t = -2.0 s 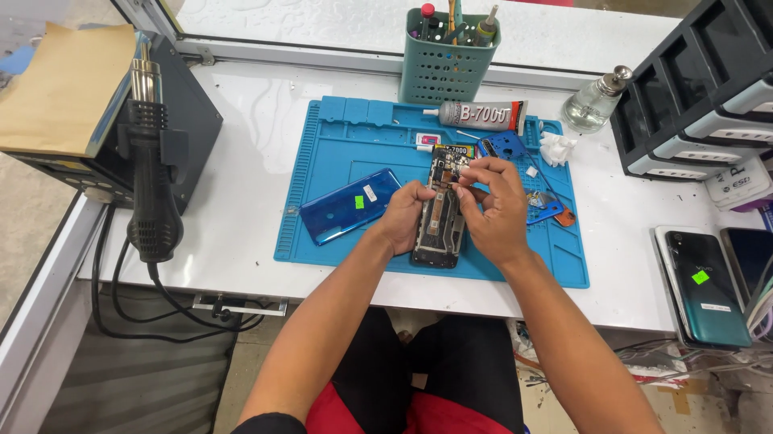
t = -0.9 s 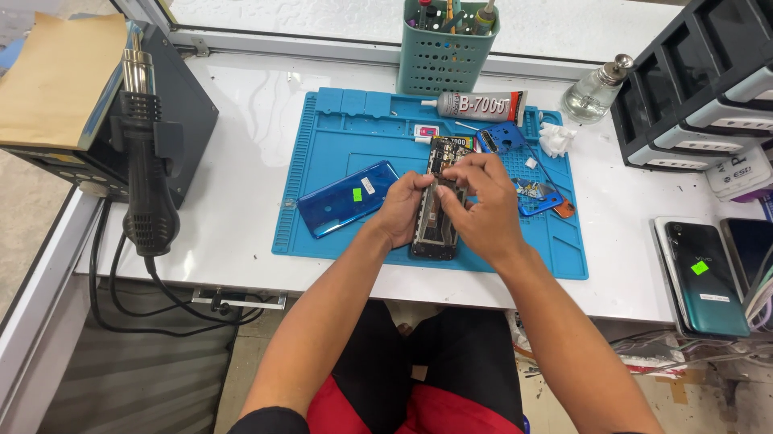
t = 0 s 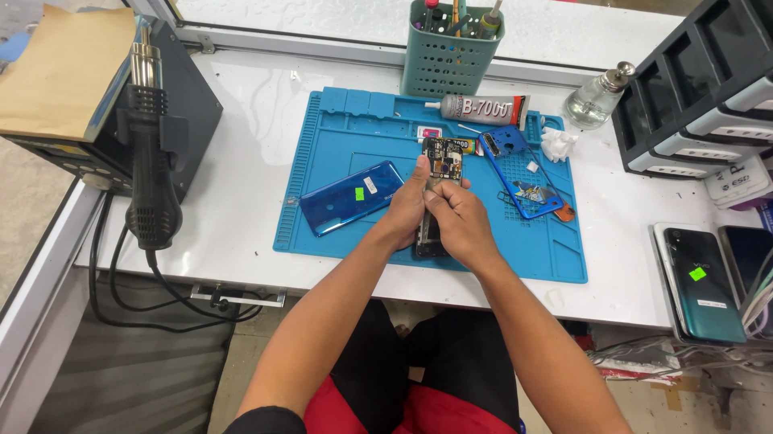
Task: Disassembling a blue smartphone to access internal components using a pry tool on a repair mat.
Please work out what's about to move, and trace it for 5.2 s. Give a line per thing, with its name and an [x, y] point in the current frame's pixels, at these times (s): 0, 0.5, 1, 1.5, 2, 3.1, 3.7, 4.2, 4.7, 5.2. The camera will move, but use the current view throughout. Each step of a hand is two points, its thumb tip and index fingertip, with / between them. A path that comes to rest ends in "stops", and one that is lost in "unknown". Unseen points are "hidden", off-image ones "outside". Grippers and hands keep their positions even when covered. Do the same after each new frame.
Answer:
left hand: [427, 143]/[459, 193] [440, 141]/[453, 166] [447, 184]/[451, 199] [443, 188]/[459, 181] [438, 197]/[466, 181] [439, 197]/[448, 188] [445, 199]/[465, 185] [440, 198]/[448, 187] [440, 204]/[452, 187] [454, 202]/[460, 191]
right hand: [432, 190]/[429, 212] [438, 197]/[438, 219] [436, 198]/[442, 217] [420, 211]/[435, 223] [425, 210]/[427, 235] [424, 223]/[458, 196] [434, 218]/[444, 224] [435, 220]/[451, 217] [462, 198]/[474, 178] [445, 175]/[444, 146]

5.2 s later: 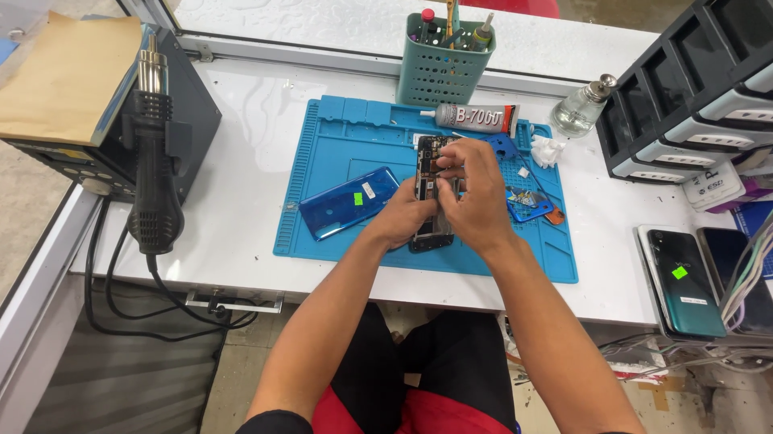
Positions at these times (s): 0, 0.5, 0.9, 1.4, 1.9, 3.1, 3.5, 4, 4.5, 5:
opened smartphone body with black screen: [432, 194] [433, 195] [433, 192] [432, 186] [442, 182] [445, 178] [445, 178] [444, 175] [431, 183] [425, 181]
left hand: [453, 204]/[459, 193] [455, 213]/[456, 196] [427, 197]/[452, 181] [423, 191]/[447, 171] [444, 180]/[436, 147] [449, 194]/[430, 143] [448, 194]/[428, 144] [439, 170]/[420, 146] [377, 134]/[434, 121] [391, 131]/[458, 132]
right hand: [445, 178]/[445, 149] [451, 193]/[437, 175] [464, 223]/[434, 206] [419, 250]/[431, 215] [435, 230]/[445, 210] [456, 214]/[450, 207] [456, 215]/[449, 207] [475, 210]/[463, 196] [476, 209]/[461, 198] [468, 206]/[454, 193]

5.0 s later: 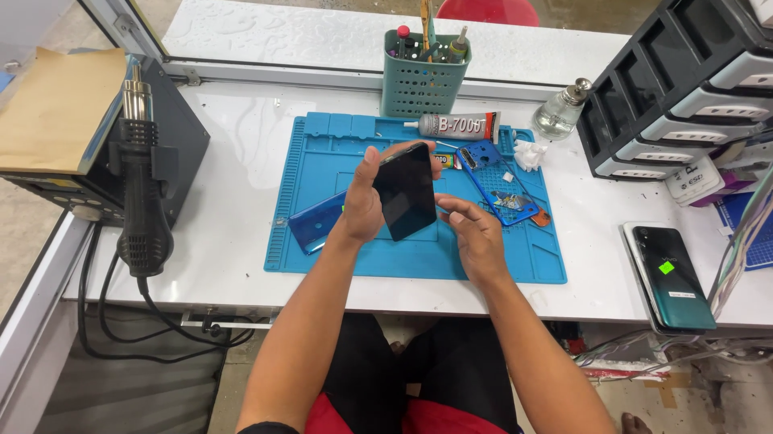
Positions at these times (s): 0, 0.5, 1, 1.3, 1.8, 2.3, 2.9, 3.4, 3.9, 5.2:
opened smartphone body with black screen: [406, 192] [410, 199] [417, 207] [415, 204] [408, 199] [410, 204] [411, 201] stops
thin metal pry tool: [512, 201] [512, 201] [507, 198] [516, 182] [483, 159] [436, 168] [439, 164] [439, 164] [437, 168] [434, 170]
left hand: [369, 146]/[435, 144] [390, 157]/[441, 160] [401, 176]/[447, 174] [397, 173]/[446, 174] [391, 157]/[439, 170] [400, 164]/[449, 177] [403, 161]/[451, 175] [404, 157]/[453, 175] [411, 159]/[455, 176] [422, 156]/[458, 175]
right hand: [453, 214]/[439, 202] [532, 207]/[529, 191] [507, 205]/[510, 195] [512, 189]/[514, 184] [485, 162]/[479, 160] [443, 163]/[435, 166] [451, 160]/[441, 161] [450, 160]/[441, 161] [445, 163]/[437, 167] [445, 167]/[438, 167]

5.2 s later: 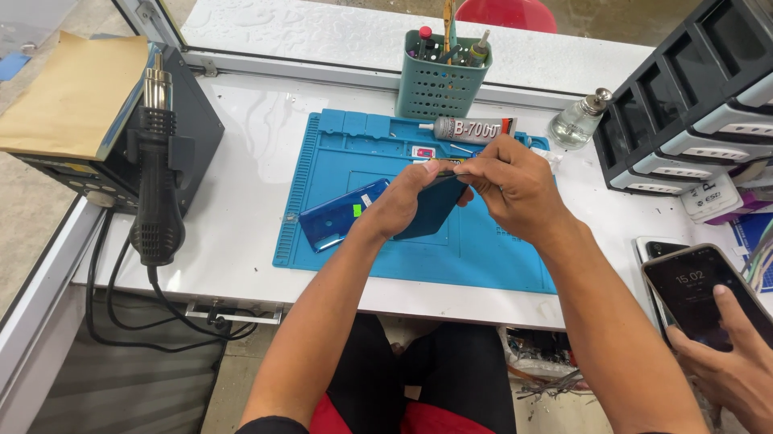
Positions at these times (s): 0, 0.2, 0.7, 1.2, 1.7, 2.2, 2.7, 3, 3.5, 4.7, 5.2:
opened smartphone body with black screen: [431, 204] [430, 204] [434, 204] [442, 184] [435, 182] [438, 181] [438, 182] [441, 182] [446, 182] [459, 181] [459, 181]
thin metal pry tool: [454, 174] [453, 174] [455, 171] [451, 160] [444, 158] [450, 156] [450, 156] [452, 158] [457, 158] [478, 160] [473, 160]
left hand: [441, 158]/[475, 179] [440, 160]/[470, 181] [441, 163]/[472, 181] [466, 186]/[437, 155] [466, 179]/[434, 155] [464, 184]/[439, 157] [464, 187]/[434, 159] [468, 188]/[434, 160] [470, 188]/[441, 159] [488, 181]/[463, 165] [487, 182]/[461, 163]
right hand: [462, 170]/[455, 170] [460, 175]/[455, 175] [463, 168]/[458, 169] [456, 159]/[455, 160] [449, 156]/[446, 158] [457, 155]/[455, 156] [455, 158]/[450, 156] [458, 160]/[453, 160] [465, 162]/[463, 166] [484, 160]/[474, 159] [481, 163]/[473, 162]

